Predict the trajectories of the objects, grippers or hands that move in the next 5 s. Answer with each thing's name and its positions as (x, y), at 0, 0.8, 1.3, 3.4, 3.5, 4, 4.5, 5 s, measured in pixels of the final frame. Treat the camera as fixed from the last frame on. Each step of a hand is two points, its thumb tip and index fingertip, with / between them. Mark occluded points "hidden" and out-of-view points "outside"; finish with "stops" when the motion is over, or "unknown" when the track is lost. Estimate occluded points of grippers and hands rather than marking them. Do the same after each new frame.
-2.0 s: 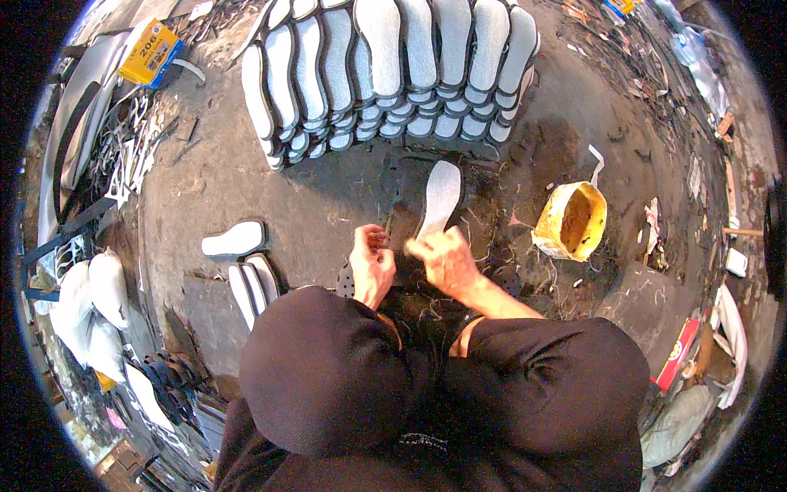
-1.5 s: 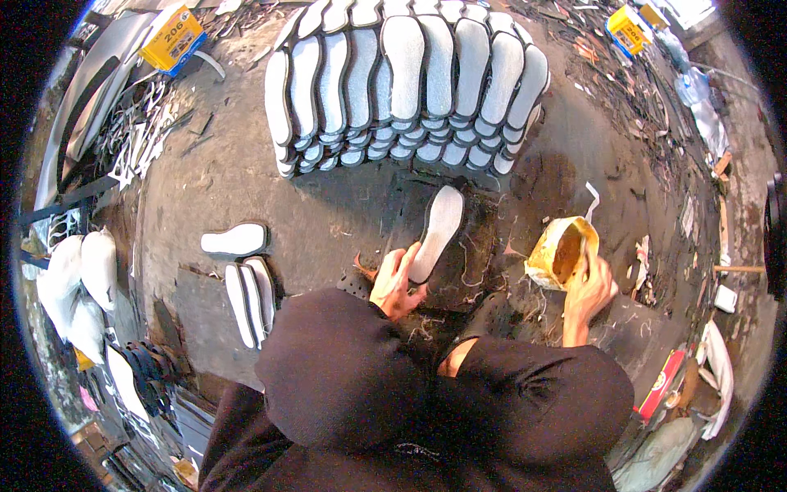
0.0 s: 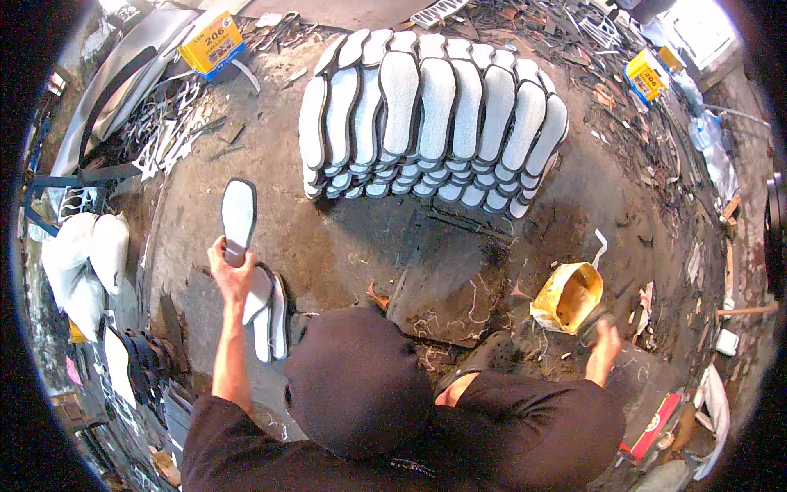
white shoe sole with black rim: (237, 221) (445, 281) (442, 280) (445, 279) (447, 279) (358, 114) (378, 109) (378, 109)
flat glue scraper: (594, 321) (458, 270) (439, 242) (569, 284) (573, 290) (564, 319) (590, 296) (580, 290)
left hand: (246, 252)/(226, 237) (435, 328)/(436, 291) (420, 334)/(429, 300) (430, 327)/(426, 283) (432, 328)/(430, 284) (375, 172)/(333, 137) (261, 279)/(263, 248) (235, 307)/(229, 282)
right hand: (602, 322)/(599, 322) (458, 269)/(466, 263) (456, 243)/(442, 239) (571, 278)/(576, 267) (577, 291)/(585, 278) (561, 322)/(568, 309) (588, 295)/(599, 288) (590, 295)/(588, 292)

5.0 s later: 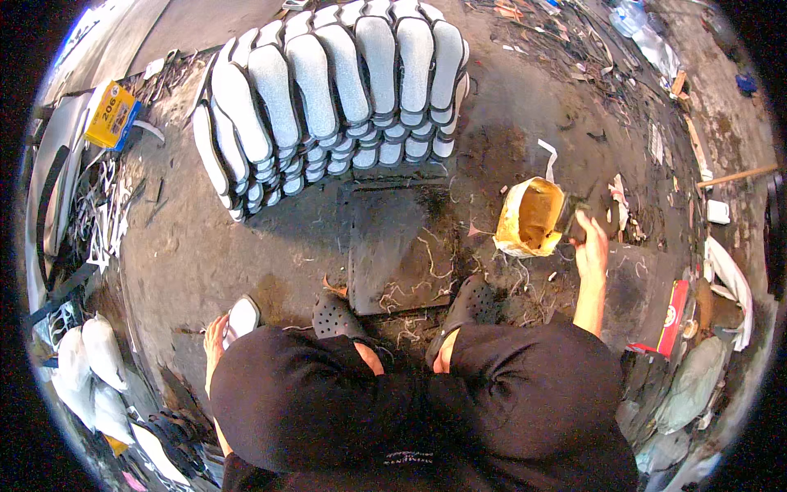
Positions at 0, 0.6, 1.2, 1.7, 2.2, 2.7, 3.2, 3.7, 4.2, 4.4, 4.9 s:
white shoe sole with black rim: (241, 322) (264, 307) (417, 243) (416, 252) (419, 240) (419, 239) (417, 250) (421, 239) (420, 240) (386, 221) (244, 126)
flat glue scraper: (569, 216) (599, 202) (435, 218) (404, 222) (437, 206) (412, 276) (397, 219) (396, 288) (567, 238) (557, 266) (551, 256)
left hand: (243, 334)/(230, 313) (261, 329)/(246, 311) (428, 283)/(412, 251) (409, 307)/(409, 272) (414, 296)/(414, 263) (401, 293)/(400, 266) (412, 295)/(402, 266) (369, 285)/(364, 272) (424, 290)/(407, 246) (382, 281)/(356, 247) (276, 168)/(234, 163)
right hand: (581, 219)/(579, 216) (615, 203)/(613, 189) (437, 214)/(443, 209) (417, 215)/(403, 213) (452, 221)/(440, 209) (435, 277)/(424, 267) (418, 215)/(403, 213) (406, 288)/(395, 280) (570, 247)/(570, 232) (554, 269)/(556, 253) (550, 259)/(555, 244)

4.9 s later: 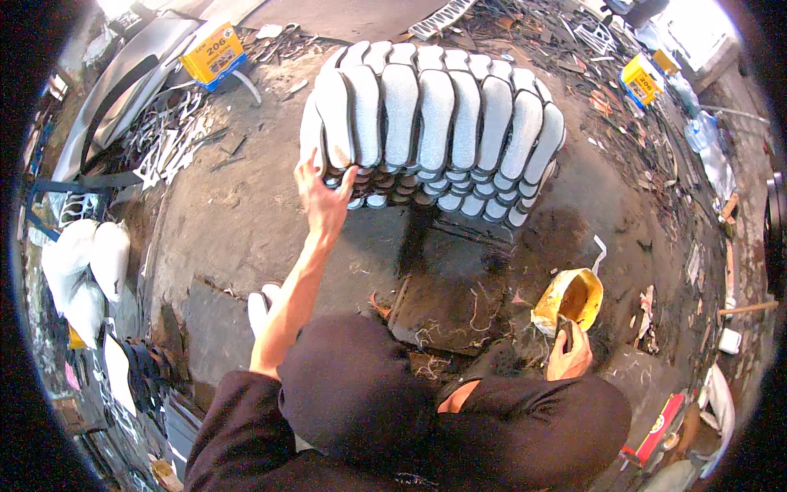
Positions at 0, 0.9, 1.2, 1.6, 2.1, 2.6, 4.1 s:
white shoe sole with black rim: (257, 314) (298, 276) (397, 252) (461, 295) (454, 297) (467, 281) (414, 59)
white shoe sole with black rim: (272, 295) (338, 259) (356, 248) (360, 261) stops
flat glue scraper: (566, 330) (603, 327) (598, 312) (472, 279) (448, 262) (487, 249) (436, 310)
left hand: (349, 171)/(309, 149) (325, 296)/(301, 276) (388, 289)/(370, 261) (441, 335)/(443, 298) (421, 342)/(432, 308) (433, 331)/(443, 295) (405, 306)/(401, 285)
right hand: (564, 332)/(572, 319) (600, 325)/(601, 319) (602, 309)/(600, 296) (478, 270)/(484, 265) (466, 264)/(452, 258) (494, 260)/(488, 248) (448, 311)/(443, 299)

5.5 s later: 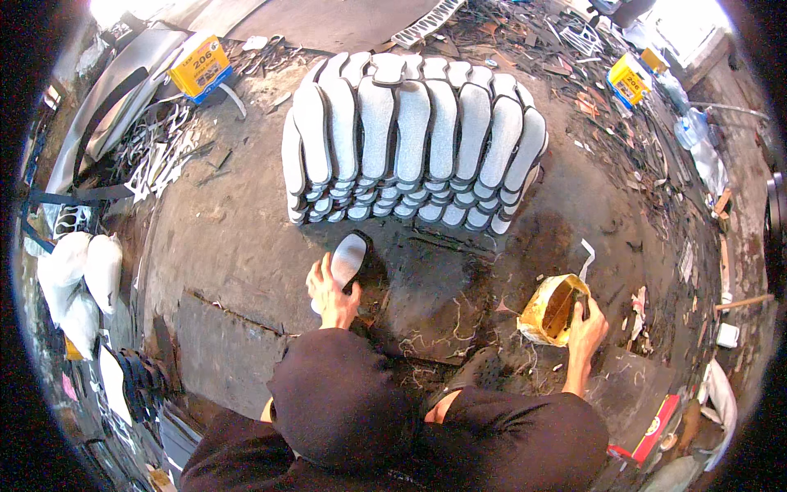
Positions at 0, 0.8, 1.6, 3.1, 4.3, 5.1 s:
white shoe sole with black rim: (344, 266) (441, 293) stops
flat glue scraper: (582, 304) (538, 305) (443, 251) (451, 259) (490, 282) (427, 314)
left hand: (357, 280)/(331, 250) (434, 333)/(430, 300) (416, 346)/(424, 317) (414, 345)/(411, 312) (383, 326)/(384, 306) (381, 325)/(382, 306)
right hand: (581, 307)/(591, 298) (537, 300)/(535, 294) (458, 262)/(444, 255) (459, 267)/(448, 259) (498, 296)/(495, 282) (439, 323)/(432, 310)

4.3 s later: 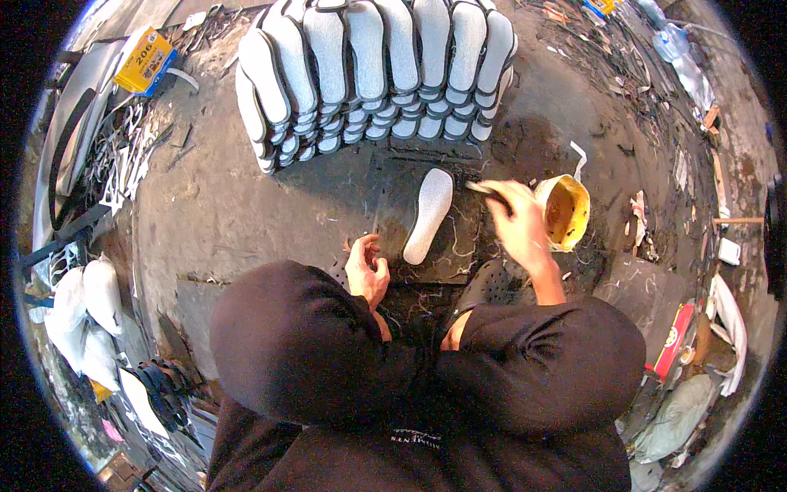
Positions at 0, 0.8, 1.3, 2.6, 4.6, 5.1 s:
white shoe sole with black rim: (428, 215) (428, 215) (428, 215) (293, 3) hidden hidden
flat glue scraper: (482, 189) (423, 236) (413, 271) (536, 243) (542, 347) (606, 312)
small dark rubber sheet: hidden hidden hidden hidden (550, 328) (595, 301)
left hand: (381, 258)/(378, 236) (378, 257)/(375, 237) (386, 255)/(377, 232) (300, 25)/(259, 22) (381, 35)/(401, 24) (419, 80)/(430, 58)
right hand: (494, 204)/(488, 189) (437, 244)/(427, 231) (429, 281)/(416, 262) (534, 248)/(542, 246) (551, 347)/(547, 352) (612, 315)/(610, 312)

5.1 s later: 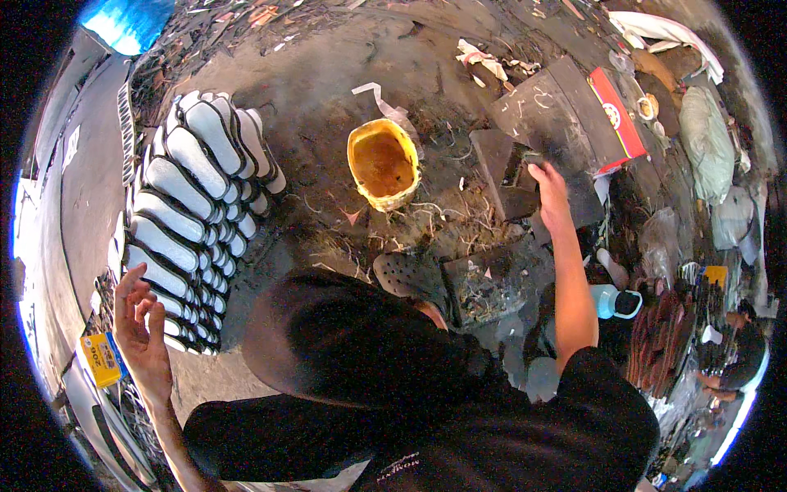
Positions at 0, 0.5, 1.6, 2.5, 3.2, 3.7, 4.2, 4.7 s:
flat glue scraper: (525, 169) (532, 234) (515, 151) (432, 142) (407, 147) stops
yellow glue container: (384, 164) (384, 164) (384, 164) (384, 164) (384, 164) (400, 195) (386, 195) (414, 137)
glue-crusted dark square board: (487, 285) (487, 285) (456, 115) (383, 155) (383, 155) (388, 149) (379, 149) (427, 105)
small dark rubber sheet: (502, 175) (511, 205) stops
left hand: (153, 294)/(146, 273) (164, 308)/(164, 294) (179, 307)/(170, 284) (181, 309)/(174, 286) (184, 310)/(175, 287) (189, 295)/(181, 275) (183, 301)/(174, 281) (184, 309)/(177, 286)
right hand: (532, 164)/(530, 163) (536, 224)/(535, 226) (529, 150)/(521, 144) (443, 145)/(439, 144) (425, 136)/(428, 136) (428, 171)/(416, 188) (423, 162)/(397, 173) (462, 116)/(448, 125)

